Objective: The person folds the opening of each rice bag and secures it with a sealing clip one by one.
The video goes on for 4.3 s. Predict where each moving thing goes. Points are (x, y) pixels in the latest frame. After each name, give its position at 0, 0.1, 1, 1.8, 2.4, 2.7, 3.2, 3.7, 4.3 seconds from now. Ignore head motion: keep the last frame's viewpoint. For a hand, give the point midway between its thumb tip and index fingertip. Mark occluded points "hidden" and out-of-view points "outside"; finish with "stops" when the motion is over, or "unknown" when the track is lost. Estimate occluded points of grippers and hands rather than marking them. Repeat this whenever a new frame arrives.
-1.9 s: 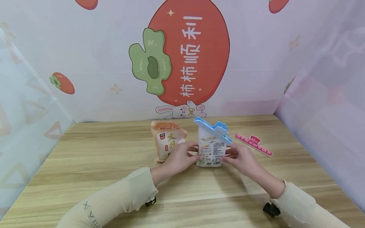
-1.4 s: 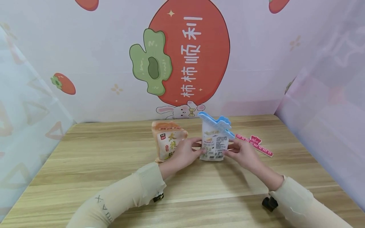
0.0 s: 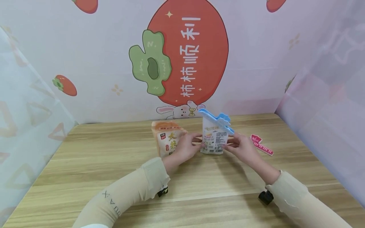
orange rice bag: (168, 139) (168, 139) (168, 139) (168, 139) (169, 141) (169, 141) (169, 143) (168, 148) (171, 151)
left hand: (205, 140) (204, 141) (170, 153) (155, 143) (161, 146) (161, 145) (161, 145) (161, 150) (162, 156)
right hand: (225, 141) (226, 142) (221, 156) (189, 150) (183, 147) (180, 147) (181, 151) (182, 155) (185, 160)

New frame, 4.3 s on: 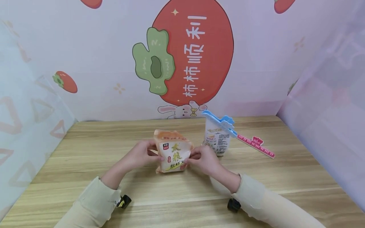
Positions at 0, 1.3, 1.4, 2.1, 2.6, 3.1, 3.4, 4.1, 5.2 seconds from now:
orange rice bag: (173, 151) (187, 167) (187, 167) (189, 171) stops
left hand: (163, 156) (176, 170) (176, 170) (179, 172) (185, 153) (193, 155) (195, 157) stops
right hand: (186, 161) (200, 178) (200, 179) (210, 174) (207, 153) (200, 158) (198, 157) (196, 157) (196, 160)

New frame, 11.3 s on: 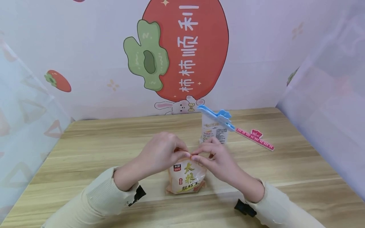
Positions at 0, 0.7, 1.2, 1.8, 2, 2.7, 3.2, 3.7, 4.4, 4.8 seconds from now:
left hand: (189, 158) (185, 159) stops
right hand: (192, 158) (192, 164) (199, 168) (202, 169) (202, 170) (223, 159) (253, 141) (256, 130) (256, 132) (255, 134)

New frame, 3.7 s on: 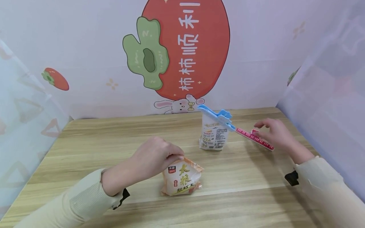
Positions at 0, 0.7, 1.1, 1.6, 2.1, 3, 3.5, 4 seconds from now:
pink sealing clip: (255, 138) (256, 138) (256, 138) (256, 138) (257, 140) (256, 157) (232, 164) (221, 166)
right hand: (256, 130) (256, 132) (255, 134) (255, 133) (257, 135) (256, 154) (234, 163) (224, 167)

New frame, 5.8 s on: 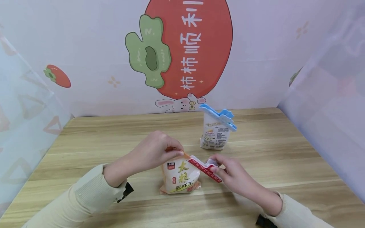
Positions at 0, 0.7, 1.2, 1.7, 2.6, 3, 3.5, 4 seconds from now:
pink sealing clip: (206, 168) (201, 165) (200, 164) (197, 162) (194, 162) (191, 160) (188, 158) (185, 157)
left hand: (183, 158) (183, 157) (181, 156) (179, 154) (172, 158) stops
right hand: (208, 168) (204, 164) (203, 163) (200, 161) (198, 161) (195, 159) (192, 156) (189, 155)

